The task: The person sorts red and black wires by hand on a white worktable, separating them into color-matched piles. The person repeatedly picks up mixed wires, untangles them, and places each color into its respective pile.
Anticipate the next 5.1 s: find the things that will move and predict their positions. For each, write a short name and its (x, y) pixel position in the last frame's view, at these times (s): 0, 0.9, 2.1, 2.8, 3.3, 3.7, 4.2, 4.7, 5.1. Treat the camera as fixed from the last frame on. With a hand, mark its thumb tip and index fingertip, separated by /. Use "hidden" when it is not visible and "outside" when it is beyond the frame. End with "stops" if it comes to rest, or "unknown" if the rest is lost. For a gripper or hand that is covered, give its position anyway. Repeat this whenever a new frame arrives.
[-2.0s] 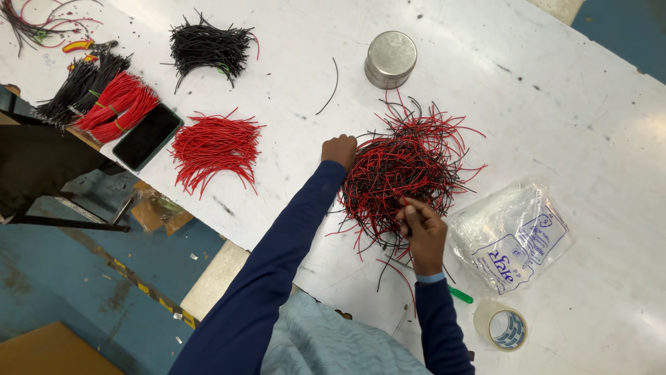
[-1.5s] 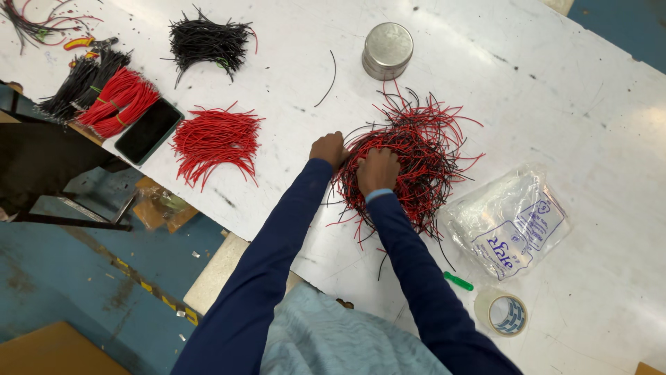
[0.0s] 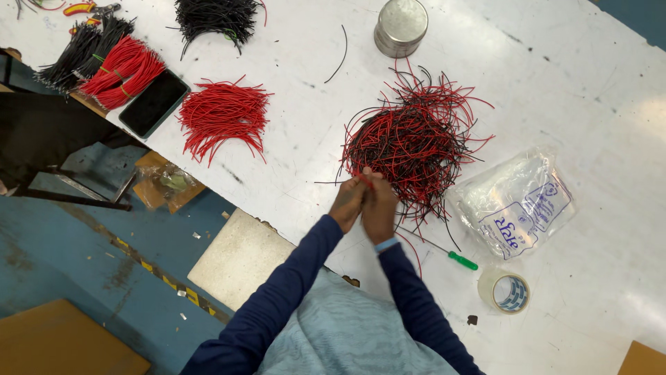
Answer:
small bunch of red wires: (363, 181) (332, 179) (311, 186) (326, 195) (298, 190) (312, 186) (319, 189) (321, 193) (334, 205)
left hand: (362, 177)/(375, 179) (346, 174)/(352, 176) (315, 173)/(327, 177) (330, 179)/(349, 179) (304, 173)/(318, 173) (307, 165)/(328, 165) (324, 175)/(339, 181) (327, 182)/(336, 181) (336, 187)/(357, 193)
right hand: (367, 183)/(365, 177) (394, 160)/(396, 163) (365, 192)/(374, 193) (358, 183)/(355, 179) (382, 115)/(386, 118) (386, 125)/(388, 128) (334, 196)/(331, 189) (387, 183)/(399, 168) (407, 177)/(412, 173)

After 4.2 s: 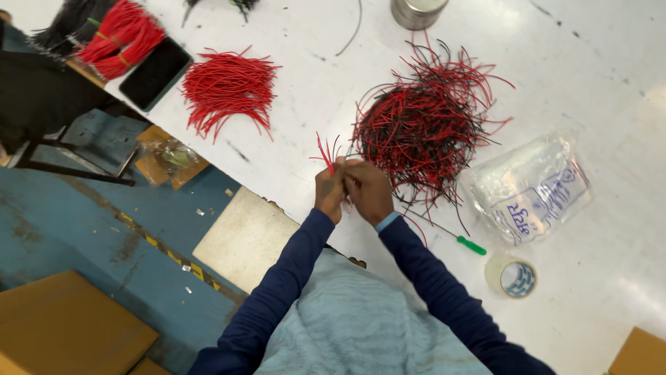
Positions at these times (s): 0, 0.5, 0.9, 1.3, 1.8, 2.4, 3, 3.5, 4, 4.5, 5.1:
small bunch of red wires: (333, 172) (334, 176) (348, 189) (383, 193) (359, 207) (344, 197) (348, 198) (330, 201) (339, 204) (341, 194) (343, 183)
left hand: (338, 158)/(352, 163) (341, 164)/(350, 164) (351, 170)/(372, 177) (390, 184)/(402, 188) (368, 179)/(385, 188) (350, 178)/(368, 171) (354, 184)/(371, 173) (330, 175)/(349, 170) (346, 186)/(349, 151) (347, 175)/(355, 148) (355, 169)/(367, 158)
right hand: (348, 179)/(346, 172) (402, 167)/(416, 151) (424, 161)/(430, 158) (392, 192)/(393, 182) (415, 184)/(420, 179) (428, 194)/(426, 190) (431, 194)/(434, 185) (450, 155)/(448, 147) (423, 126)/(427, 125) (432, 119)/(429, 119) (444, 118)/(447, 110)

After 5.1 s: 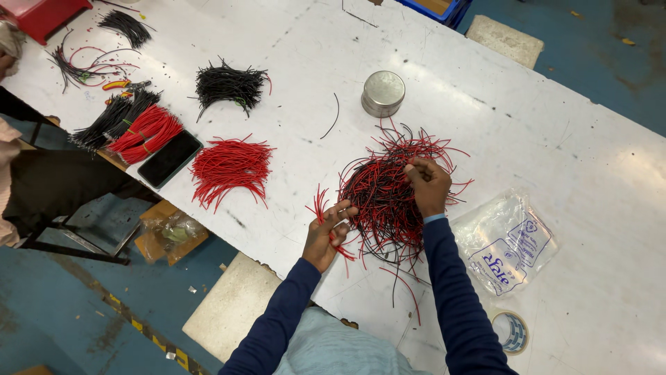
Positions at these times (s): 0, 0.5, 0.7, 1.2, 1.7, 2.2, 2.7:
small bunch of red wires: (327, 225) (338, 222) (341, 227) (342, 234) (338, 236) (336, 236) (331, 243)
left hand: (335, 210)/(347, 203) (350, 216)/(363, 212) (354, 221)/(370, 221) (349, 221)/(370, 228) (344, 219)/(362, 233) (349, 225)/(362, 241) (346, 237)/(356, 252)
right hand: (408, 167)/(410, 161) (377, 188)/(374, 181) (370, 196)/(368, 189) (370, 199)/(368, 193) (351, 214)/(347, 213) (364, 193)/(356, 189) (391, 182)/(391, 184)

